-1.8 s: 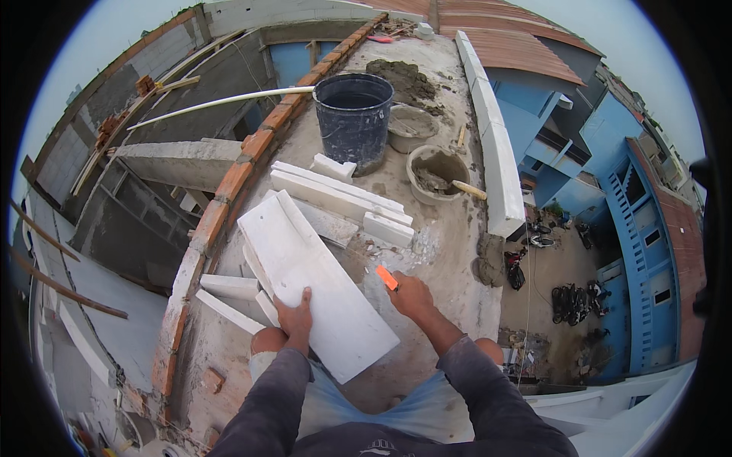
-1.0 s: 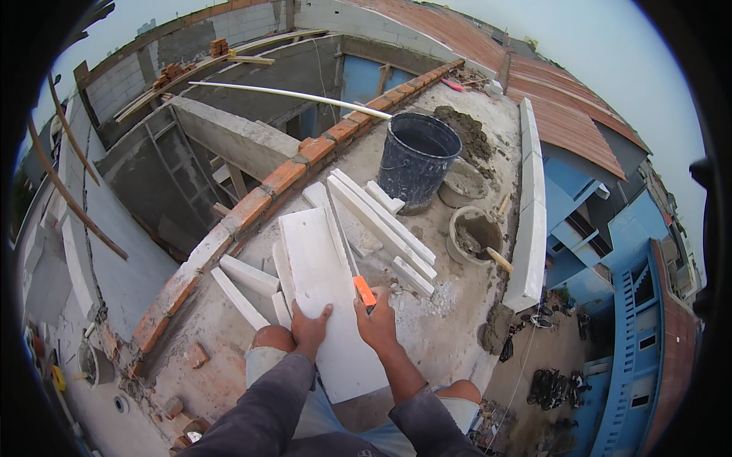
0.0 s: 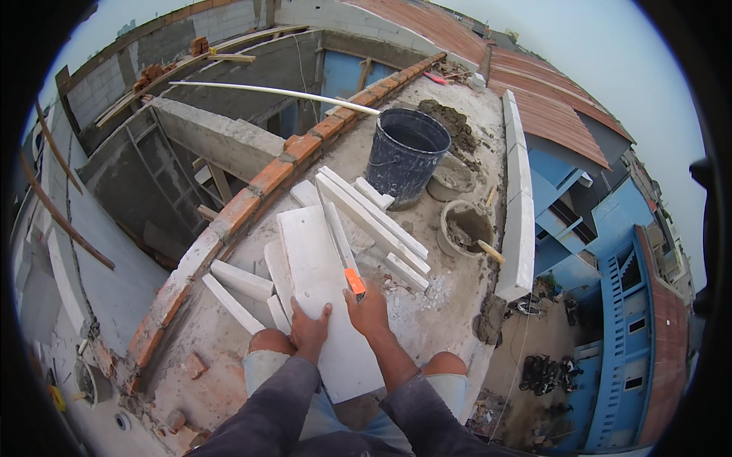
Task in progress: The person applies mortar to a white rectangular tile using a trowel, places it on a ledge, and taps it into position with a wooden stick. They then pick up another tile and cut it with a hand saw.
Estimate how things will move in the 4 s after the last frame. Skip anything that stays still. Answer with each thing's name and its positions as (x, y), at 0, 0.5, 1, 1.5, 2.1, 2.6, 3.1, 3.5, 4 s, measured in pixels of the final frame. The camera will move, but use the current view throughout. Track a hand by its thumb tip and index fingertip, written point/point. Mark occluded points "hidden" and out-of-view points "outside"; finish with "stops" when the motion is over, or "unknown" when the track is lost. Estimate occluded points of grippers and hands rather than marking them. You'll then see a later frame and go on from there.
hand saw with orange handle: (343, 256) (339, 243) (346, 262) (353, 273) (352, 270) (347, 266) (345, 258) (362, 291) (362, 302)
right hand: (347, 294)/(357, 286) (349, 279)/(358, 272) (360, 305)/(366, 294) (380, 327)/(378, 311) (372, 320)/(376, 307) (359, 312)/(365, 301) (365, 297)/(367, 289) (397, 363)/(399, 348) (383, 356)/(387, 344)

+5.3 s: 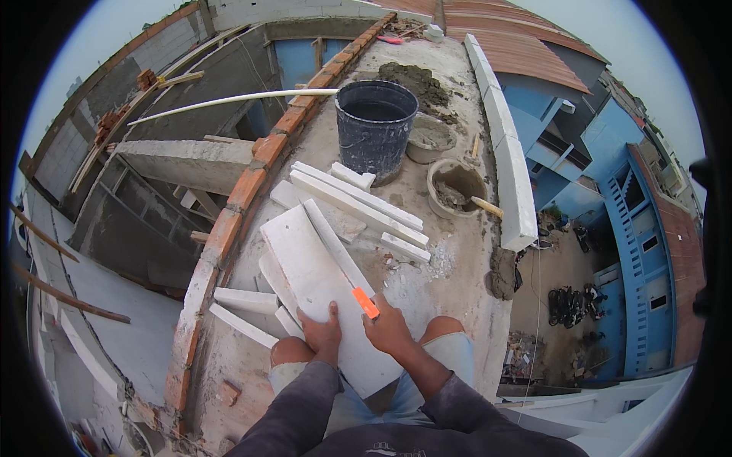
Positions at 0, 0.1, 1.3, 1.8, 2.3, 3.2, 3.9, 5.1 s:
hand saw with orange handle: (347, 274) (362, 296) (339, 260) (336, 260) (344, 271) (363, 295) (360, 296) (361, 286)
left hand: (335, 306)/(295, 309) (335, 307)/(296, 310) (336, 305)/(299, 309) (334, 303)/(297, 306) (332, 304)/(292, 306) (327, 302)/(290, 306) (328, 300)/(285, 294) (347, 300)/(321, 285)
right hand: (366, 318)/(373, 304) (382, 338)/(388, 325) (359, 291)/(365, 283) (354, 288)/(361, 281) (360, 306)/(368, 296) (383, 342)/(388, 328) (376, 328)/(384, 319) (396, 332)/(398, 325)

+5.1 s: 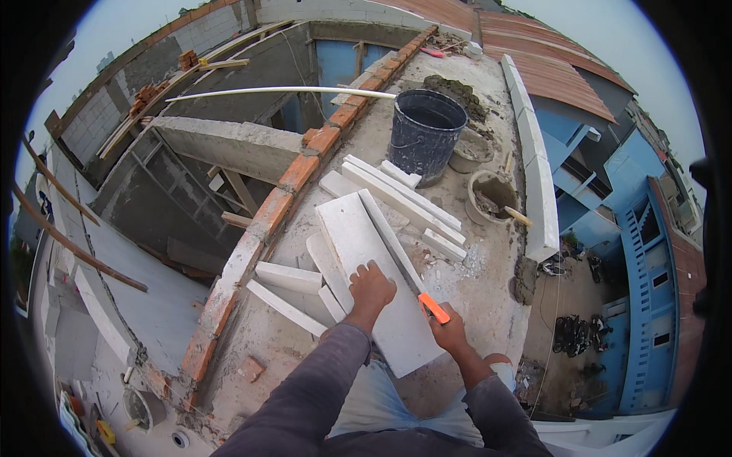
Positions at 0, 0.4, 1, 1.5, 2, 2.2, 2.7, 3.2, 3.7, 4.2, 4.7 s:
hand saw with orange handle: (406, 272) (408, 276) (421, 309) (427, 312) (425, 319) (449, 361) (440, 346) (417, 282) (395, 250) (402, 260) (402, 261)
left hand: (395, 282)/(370, 267) (403, 334)/(373, 297) (397, 334)/(367, 295) (397, 333)/(367, 294) unknown
right hand: (434, 318)/(436, 312) (425, 313)/(429, 306) (437, 351)/(438, 342) (446, 355)/(448, 346) (449, 367)/(449, 360) (472, 406)/(473, 397) (465, 398)/(466, 389) (436, 327)/(446, 309) (399, 280)/(412, 275) (410, 295)/(422, 289) (416, 299)/(428, 293)

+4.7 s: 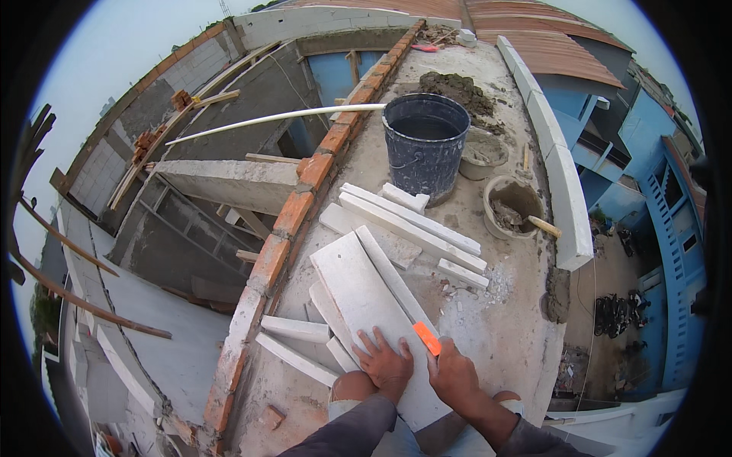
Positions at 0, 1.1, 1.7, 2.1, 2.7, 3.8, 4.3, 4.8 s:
hand saw with orange handle: (408, 313) (403, 298) (418, 326) (404, 306) (436, 347) (399, 297) stops
right hand: (427, 356)/(441, 346) (415, 336)/(425, 319) (431, 368)/(443, 354) (419, 343)/(430, 331) (448, 383)/(459, 367) (415, 330)/(423, 318) stops

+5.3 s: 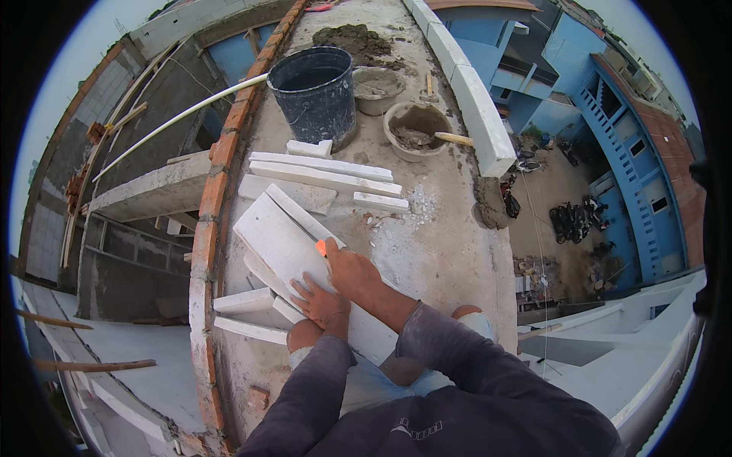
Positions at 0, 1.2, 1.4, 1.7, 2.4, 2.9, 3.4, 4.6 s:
hand saw with orange handle: (316, 240) (391, 303) (331, 251) (392, 303) (327, 253) (325, 246) (329, 249) (399, 310)
right hand: (338, 270)/(343, 255) (421, 346)/(425, 321) (354, 287)/(360, 272) (427, 347)/(432, 327) (350, 281)/(352, 269) (348, 279)/(348, 268) (347, 279)/(350, 268) (428, 349)/(434, 330)

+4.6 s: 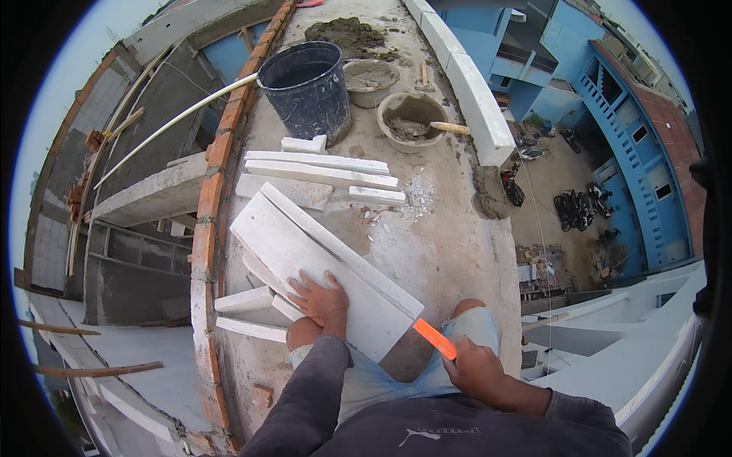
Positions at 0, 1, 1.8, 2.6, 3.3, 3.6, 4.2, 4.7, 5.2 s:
hand saw with orange handle: (396, 306) (394, 298) (359, 280) (343, 269) (403, 312) (356, 278) (354, 275) (374, 282) (364, 275)
large white rectangular tile: (324, 268) (322, 268) (318, 268) (316, 268) (322, 266) (318, 270) (318, 270) (308, 257) (303, 254)
left hand: (328, 274)/(299, 273) (331, 274)/(302, 272) (330, 272)/(302, 270) (332, 275)/(303, 271) (330, 272)/(302, 270) (330, 272)/(302, 269) (390, 324)/(373, 298) (374, 317)/(350, 284) (377, 319)/(338, 279)
right hand: (426, 345)/(432, 326) (442, 344)/(454, 333) (398, 317)/(407, 302) (382, 301)/(391, 289) (450, 358)/(459, 343) (397, 313)/(406, 302) (383, 295)/(390, 276) (420, 319)/(420, 306) (408, 316)/(407, 298)

